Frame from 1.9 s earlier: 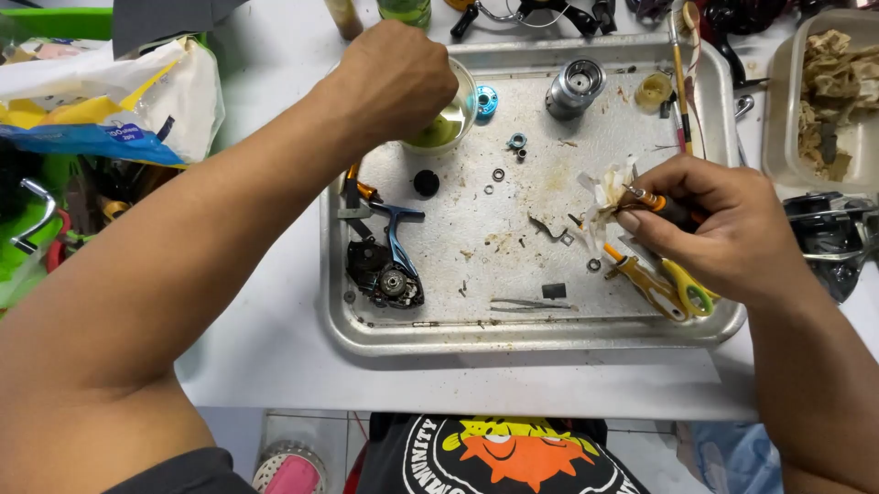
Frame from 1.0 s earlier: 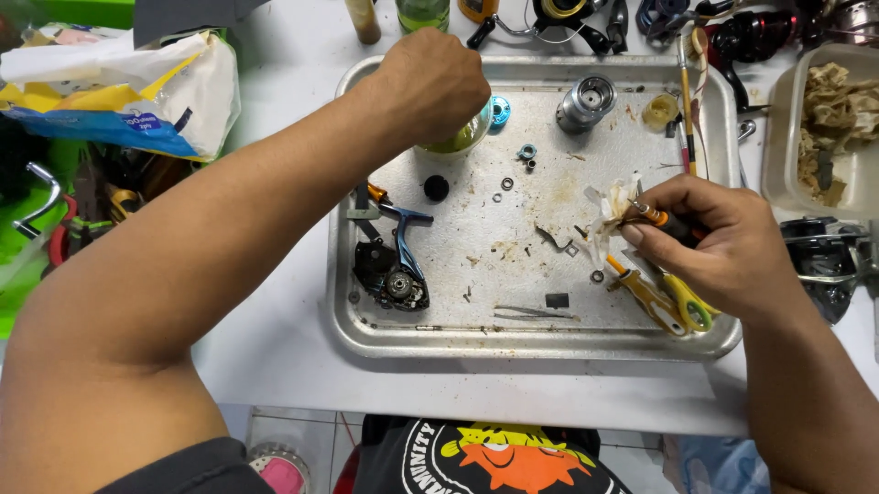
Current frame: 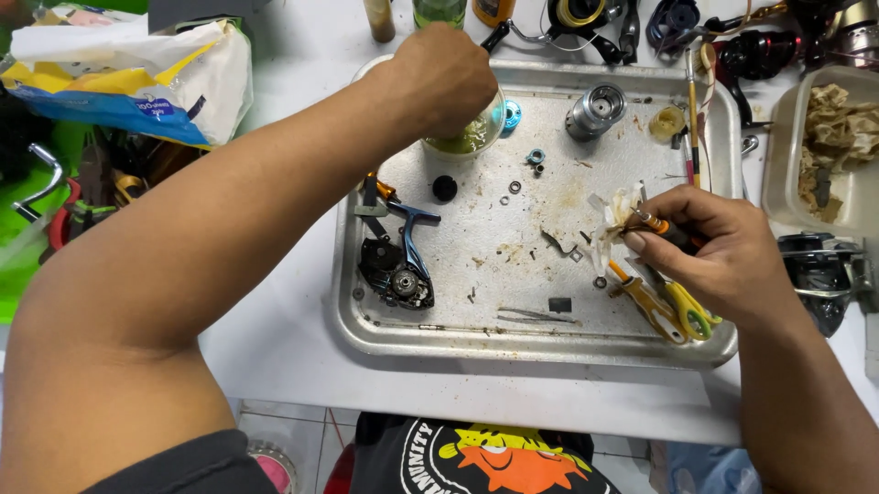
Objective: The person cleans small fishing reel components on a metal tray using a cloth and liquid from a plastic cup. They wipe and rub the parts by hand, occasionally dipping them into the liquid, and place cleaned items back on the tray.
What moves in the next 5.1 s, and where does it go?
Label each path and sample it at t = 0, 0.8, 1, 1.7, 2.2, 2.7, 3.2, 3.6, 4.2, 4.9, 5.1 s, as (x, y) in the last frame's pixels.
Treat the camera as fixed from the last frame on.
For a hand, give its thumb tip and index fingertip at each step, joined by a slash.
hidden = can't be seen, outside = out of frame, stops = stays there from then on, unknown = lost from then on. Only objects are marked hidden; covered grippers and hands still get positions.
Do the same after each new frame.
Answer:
stained white tissue: (619, 214) (613, 214) (613, 211) (591, 204) (597, 210) (614, 200) (587, 207) (561, 227) (570, 224) (561, 252) (564, 253)
orange and black precision screwdriver: (669, 231) (662, 230) (662, 228) (646, 218) (646, 215) (663, 210) (625, 217) (596, 247) (620, 226) (615, 241) (618, 244)
tiny metal reel part: hidden hidden hidden (560, 235) (561, 244) (547, 252) (550, 250) hidden hidden (552, 255) (555, 258)
left hand: (457, 99)/(443, 101) (475, 60)/(461, 78) (465, 72)/(449, 88) (554, 237)/(560, 234) (552, 240)/(565, 245) (540, 249)/(557, 253) (545, 244)/(562, 249) (549, 242)/(563, 248) (536, 237)/(549, 252) (546, 259)/(551, 266) (543, 259)/(551, 270)
right hand: (631, 244)/(634, 230) (625, 244)/(624, 231) (623, 240)/(625, 227) (596, 239)/(619, 208) (615, 234)/(625, 216) (619, 229)/(638, 223) (576, 230)/(591, 236) (554, 245)/(586, 245) (578, 239)/(589, 220) (557, 260)/(573, 243) (564, 260)/(576, 239)

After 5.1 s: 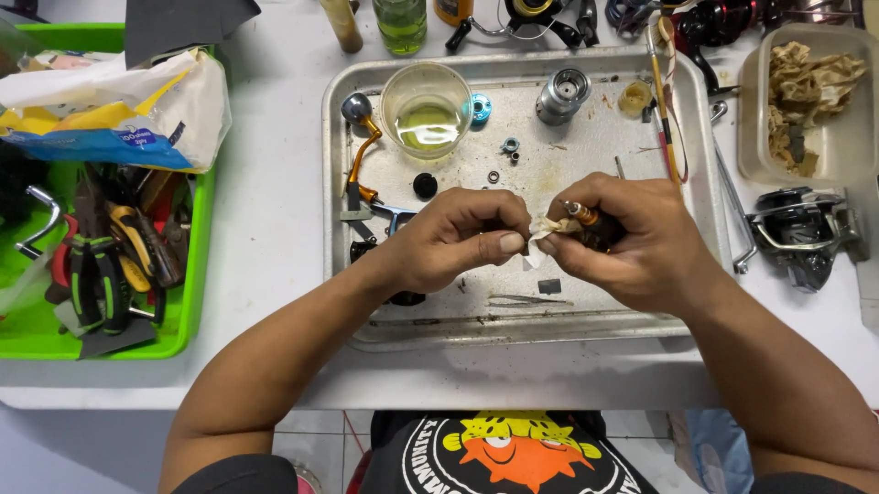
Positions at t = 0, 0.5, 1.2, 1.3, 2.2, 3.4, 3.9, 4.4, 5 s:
stained white tissue: (541, 236) (532, 252) (555, 227) (573, 218) (540, 244) (540, 210) (541, 230) (541, 240) (547, 261)
orange and black precision screwdriver: (592, 221) (585, 238) (602, 200) (626, 192) (592, 273) (590, 226) (608, 248) (606, 259) (616, 266)
tiny metal reel part: (529, 240) (526, 245) (521, 253) (514, 245) (529, 228) hidden (520, 214) (524, 229) hidden
left hand: (517, 242)/(527, 252) (519, 248)/(526, 258) (515, 248)/(529, 257) (508, 243)/(516, 252) (518, 226)/(527, 231) (517, 218)/(524, 212) (511, 218)/(516, 216) (517, 231)/(521, 230) (524, 247)/(526, 246)
right hand: (542, 242)/(552, 220) (533, 257)/(545, 239) (549, 236)/(565, 222) (568, 219)/(586, 213) (541, 235)/(546, 225) (551, 235)/(570, 197) (564, 228)/(559, 212) (556, 237)/(555, 221) (562, 248)/(559, 233)

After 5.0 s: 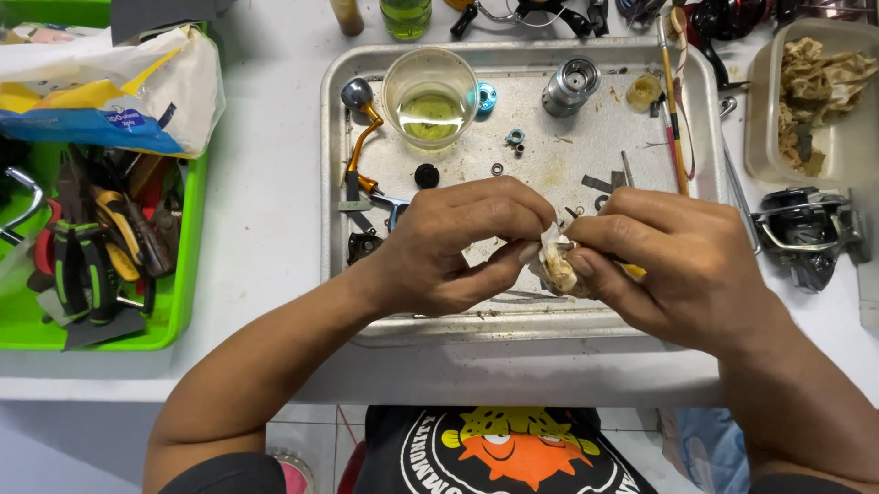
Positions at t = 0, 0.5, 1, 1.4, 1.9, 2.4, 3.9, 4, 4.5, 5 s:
stained white tissue: (556, 261) (549, 260) (542, 261) (549, 226) (553, 223) (572, 219) hidden hidden (594, 268) (594, 268)
orange and black precision screwdriver: (628, 268) (578, 217) (563, 234) (626, 220) (602, 202) (621, 197) (557, 223) (547, 227) (563, 221) (544, 227)
left hand: (536, 246)/(538, 246) (530, 240)/(535, 240) (532, 234)/(530, 235) (521, 205)/(524, 200) (523, 222)/(526, 219) (513, 207)/(531, 205) (459, 282)/(458, 271) (455, 273)/(452, 259) (452, 264)/(450, 246) (451, 257)/(446, 242)
right hand: (573, 248)/(570, 232) (559, 242)/(573, 234) (558, 236)/(579, 236) (581, 216)/(587, 204) (562, 233)/(560, 193) (580, 229)/(579, 194) (547, 237)/(544, 220) (540, 243)/(534, 225) (568, 237)/(552, 218) (545, 239)/(523, 218)

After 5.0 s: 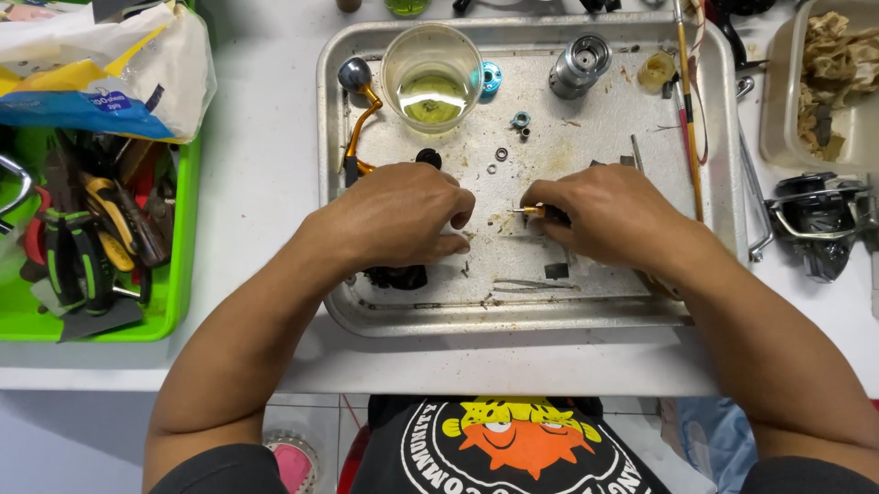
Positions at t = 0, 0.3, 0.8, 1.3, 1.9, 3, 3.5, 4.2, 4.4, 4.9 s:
stained white tissue: (606, 257) (606, 257) (606, 257) (606, 257) (606, 257) (606, 257) (606, 257) (601, 253) (624, 257) (541, 244)
orange and black precision screwdriver: (551, 213) (549, 214) (601, 221) (657, 210) (645, 182) (640, 179) (633, 156) (629, 167) stops
tiny metal reel part: hidden hidden (538, 214) (532, 237) (459, 108) hidden hidden (510, 180) (526, 197) hidden
left hand: (455, 245)/(449, 229) (468, 236)/(460, 222) (532, 209)/(536, 212) (526, 233)/(532, 233) (452, 110)/(450, 104) (432, 74)/(402, 81) (461, 54)/(458, 53) (502, 182)/(501, 185) (519, 200)/(518, 204) (513, 209)/(519, 202)
right hand: (551, 226)/(528, 204) (547, 227)/(532, 207) (549, 219)/(544, 205) (566, 219)/(573, 187) (583, 199)/(596, 165) (581, 196)/(595, 158) (601, 170)/(612, 142) (597, 274)/(593, 226) (617, 258)/(612, 228) (541, 204)/(548, 189)

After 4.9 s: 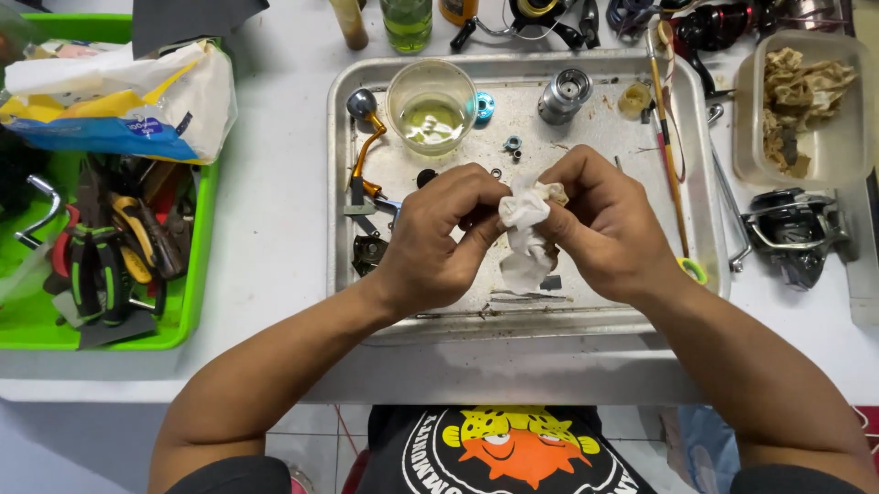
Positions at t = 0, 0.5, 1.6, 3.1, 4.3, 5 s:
stained white tissue: (529, 231) (548, 241) (527, 215) (575, 205) (588, 304) hidden
tiny metal reel part: hidden hidden (521, 201) (520, 225) (524, 205) (515, 195)
left hand: (508, 215)/(513, 208) (519, 210)/(530, 216) (516, 200)/(526, 204) (509, 222)/(522, 226) (515, 203)/(520, 209) (505, 189)/(516, 196)
right hand: (533, 211)/(540, 199) (548, 214)/(545, 203) (534, 204)/(526, 209) (585, 217)/(590, 186) (559, 278)/(550, 257) (558, 287)/(553, 270)

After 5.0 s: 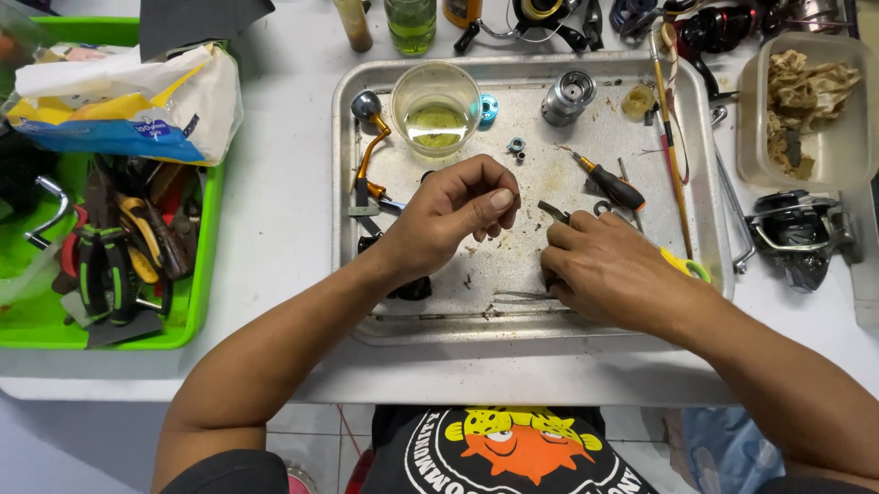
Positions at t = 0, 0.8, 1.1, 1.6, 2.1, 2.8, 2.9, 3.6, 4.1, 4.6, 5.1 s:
tiny metal reel part: (516, 198) (533, 108) (536, 86) (535, 71) (556, 92) (563, 59) (569, 61) (561, 87) (561, 95) stops
small sandpaper scrap: (549, 279) hidden hidden outside outside outside outside outside outside hidden hidden
left hand: (506, 192)/(517, 199) (525, 103)/(531, 112) (527, 80)/(533, 89) (523, 68)/(527, 76) (551, 89)/(553, 91) (556, 53)/(560, 63) (564, 54)/(569, 64) (552, 90)/(561, 101) stops
right hand: (559, 288)/(554, 271) (558, 293)/(552, 271) (570, 244)/(565, 238) (574, 109)/(581, 88) (559, 95)/(567, 71) (583, 64)/(579, 59) (579, 68)/(575, 65) (569, 82)/(568, 73) (568, 88)/(573, 76) (563, 94)/(569, 81) (564, 97)/(572, 86)

